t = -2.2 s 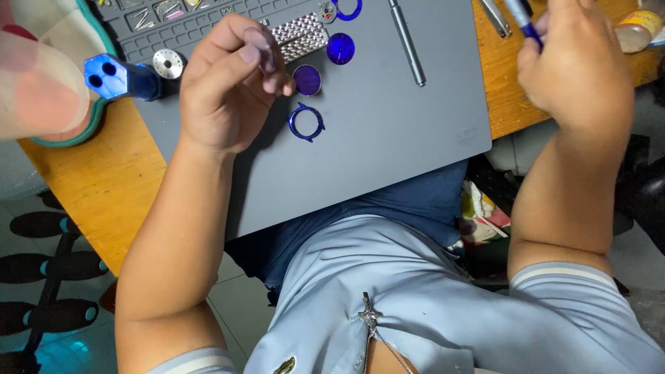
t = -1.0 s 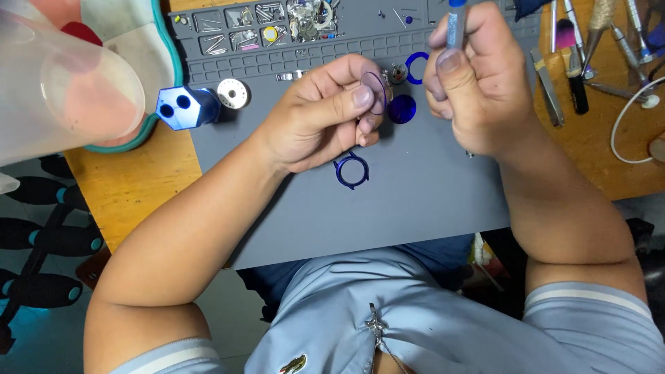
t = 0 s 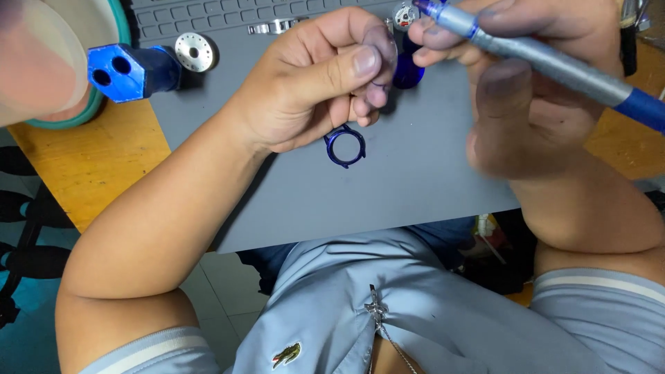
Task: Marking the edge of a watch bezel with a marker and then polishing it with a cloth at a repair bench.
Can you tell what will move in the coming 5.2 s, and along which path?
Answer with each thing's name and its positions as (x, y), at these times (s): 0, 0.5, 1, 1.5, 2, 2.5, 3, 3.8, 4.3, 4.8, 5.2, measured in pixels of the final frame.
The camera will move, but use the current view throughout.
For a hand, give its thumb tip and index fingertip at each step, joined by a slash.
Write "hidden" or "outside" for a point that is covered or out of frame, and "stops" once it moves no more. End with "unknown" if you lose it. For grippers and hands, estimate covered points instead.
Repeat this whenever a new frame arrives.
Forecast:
clear round watch crystal with blue rim: (382, 52) (375, 56) (370, 62) (371, 71) (374, 75) (377, 77) (374, 75) (372, 69) (371, 66) (374, 59) (375, 84)
blue and silver marker: (551, 64) (524, 76) (520, 106) (525, 126) (530, 130) (529, 152) (524, 154) (512, 160) (494, 161) (556, 126) (548, 113)
left hand: (372, 64)/(381, 59) (368, 64)/(382, 71) (363, 67)/(371, 79) (362, 74)/(371, 89) (364, 79)/(372, 89) (367, 79)/(376, 94) (366, 76)/(375, 91) (361, 69)/(375, 81) (363, 65)/(373, 81) (367, 71)/(388, 51) (362, 86)/(376, 88)
right hand: (506, 64)/(492, 29) (484, 78)/(492, 38) (477, 106)/(473, 59) (452, 124)/(452, 80) (454, 125)/(453, 82) (444, 143)/(447, 108) (443, 137)/(443, 102) (433, 151)/(432, 112) (423, 140)/(419, 114) (509, 120)/(517, 90) (480, 122)/(487, 69)

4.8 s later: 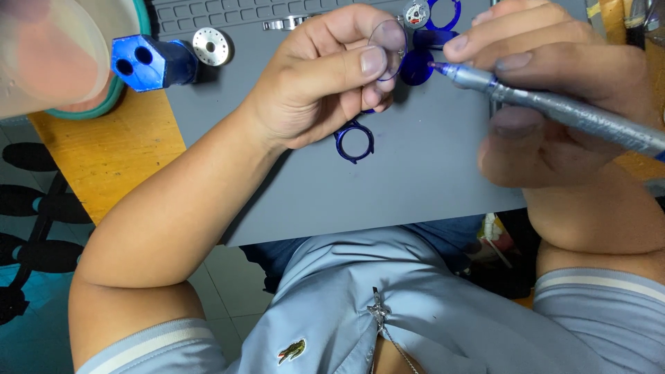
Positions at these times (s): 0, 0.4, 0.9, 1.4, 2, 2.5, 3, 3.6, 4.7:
clear round watch crystal with blue rim: (386, 50) (386, 73) (384, 69) (385, 65) (383, 63) (386, 61) (385, 61) (382, 64) (385, 78)
blue and silver marker: (561, 109) (553, 98) (539, 137) (529, 142) (529, 143) (522, 146) (515, 148) (564, 93) (534, 151)
left hand: (379, 62)/(399, 43) (374, 75)/(387, 78) (378, 70)/(388, 70) (376, 66)/(386, 70) (376, 66)/(386, 65) (378, 64)/(388, 63) (378, 64)/(388, 63) (376, 74)/(378, 66) (375, 81)/(390, 72)
right hand: (516, 104)/(524, 76) (488, 107)/(495, 57) (458, 129)/(454, 89) (447, 134)/(446, 98) (447, 142)/(447, 100) (444, 136)/(443, 103) (443, 139)/(440, 104) (523, 94)/(524, 59) (452, 147)/(451, 110)

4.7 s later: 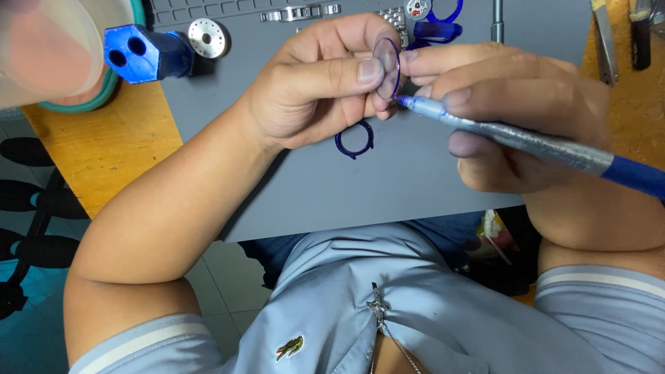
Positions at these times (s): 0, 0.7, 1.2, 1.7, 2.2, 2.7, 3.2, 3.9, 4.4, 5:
clear round watch crystal with blue rim: (386, 70) (385, 66) (385, 68) (392, 57) (375, 75) (380, 81) (380, 82) (381, 79) (380, 76) (378, 59)
blue and silver marker: (540, 144) (537, 147) (540, 146) (570, 107) (556, 111) (540, 136) (543, 134) (539, 147) (528, 156) (578, 97)
left hand: (376, 73)/(391, 63) (376, 68)/(387, 63) (372, 71)/(388, 65) (383, 74)/(411, 47) (370, 82)/(376, 72) (371, 86)/(384, 76) (371, 86)/(385, 80) (371, 81)/(385, 76) (369, 77)/(384, 72) (372, 71)/(375, 61)
right hand: (455, 141)/(454, 102) (455, 146)/(460, 99) (458, 146)/(462, 96) (517, 99)/(525, 66) (490, 116)/(494, 77) (464, 132)/(463, 85) (464, 138)/(460, 94) (460, 150)/(458, 105) (448, 156)/(441, 117) (537, 67)/(458, 79)

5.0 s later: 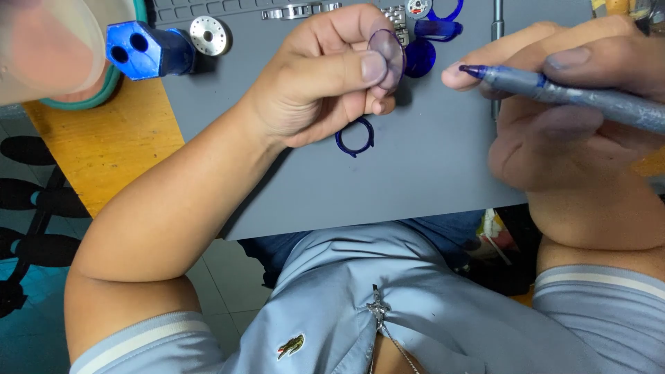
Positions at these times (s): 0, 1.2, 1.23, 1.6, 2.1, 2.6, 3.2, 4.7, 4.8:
clear round watch crystal with blue rim: (386, 58) (388, 81) (387, 81) (390, 81) (389, 77) (388, 76) (385, 67) (379, 83) (379, 83)
blue and silver marker: (582, 97) (548, 124) (547, 126) (542, 129) (542, 134) (547, 132) (569, 103) (566, 107) (566, 107)
left hand: (379, 69)/(382, 60) (379, 86)/(390, 77) (379, 85)/(391, 76) (379, 86)/(393, 76) (378, 78)/(391, 72) (376, 80)/(390, 75) (379, 76)/(385, 66) (370, 91)/(380, 77) (369, 95)/(380, 77)
right hand: (541, 68)/(463, 79) (478, 126)/(476, 86) (479, 129)/(476, 88) (478, 135)/(471, 98) (468, 139)/(465, 94) (473, 137)/(470, 91) (522, 105)/(533, 74) (544, 99)/(543, 74) (542, 112)/(542, 77)

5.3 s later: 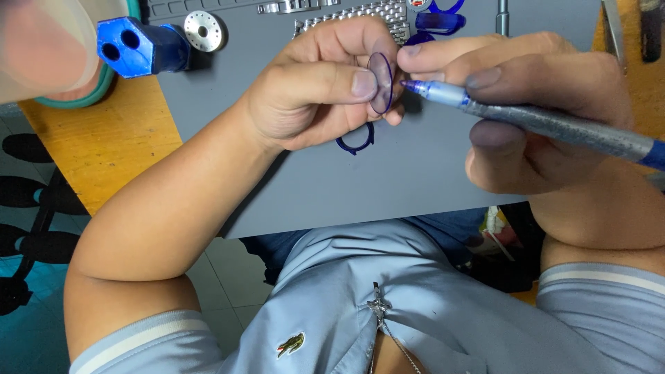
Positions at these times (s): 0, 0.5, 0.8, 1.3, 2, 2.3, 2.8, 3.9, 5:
clear round watch crystal with blue rim: (379, 83) (383, 78) (383, 76) (382, 70) (378, 60) (371, 21) (382, 44) (382, 67) (381, 75)
blue and silver marker: (545, 121) (545, 127) (544, 139) (541, 148) (531, 148) (573, 86) (583, 83) (556, 99) (578, 119)
left hand: (369, 87)/(387, 77) (373, 82)/(387, 72) (371, 80)/(385, 70) (370, 74)/(381, 69) (366, 63)/(379, 58) (372, 31)/(364, 47) (381, 51)/(380, 47) (375, 67)/(388, 62) (372, 74)/(384, 69)
right hand: (482, 131)/(477, 80) (478, 141)/(473, 90) (472, 145)/(468, 93) (464, 150)/(464, 102) (450, 150)/(446, 109) (574, 110)/(550, 59) (550, 93)/(537, 53) (480, 114)/(470, 72) (481, 120)/(472, 87)

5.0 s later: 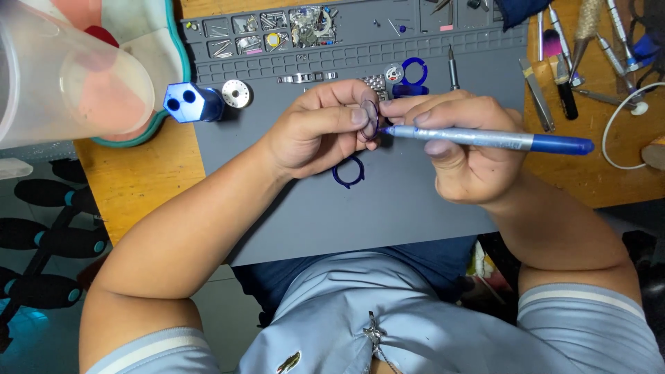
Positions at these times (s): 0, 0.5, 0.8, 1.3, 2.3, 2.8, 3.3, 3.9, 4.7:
clear round watch crystal with blue rim: (369, 118) (369, 113) (372, 100) (369, 110) (374, 97) (367, 101) stops
blue and silver marker: (486, 138) (489, 139) (519, 122) (488, 118) (513, 127) (514, 124) (486, 134) (478, 144) (517, 120)
left hand: (363, 118)/(371, 115) (365, 114)/(370, 111) (367, 106)/(380, 94) (363, 111)/(369, 105) (368, 102)/(375, 88) (367, 106)/(369, 97) (363, 108)/(366, 99) (363, 108)/(365, 102) (367, 108)/(368, 97)
right hand: (431, 140)/(425, 122) (433, 143)/(426, 120) (471, 119)/(463, 97) (441, 120)/(431, 100) (462, 125)/(455, 103) (464, 121)/(457, 99) (441, 130)/(434, 113) (425, 147)/(418, 122) (471, 113)/(470, 92)

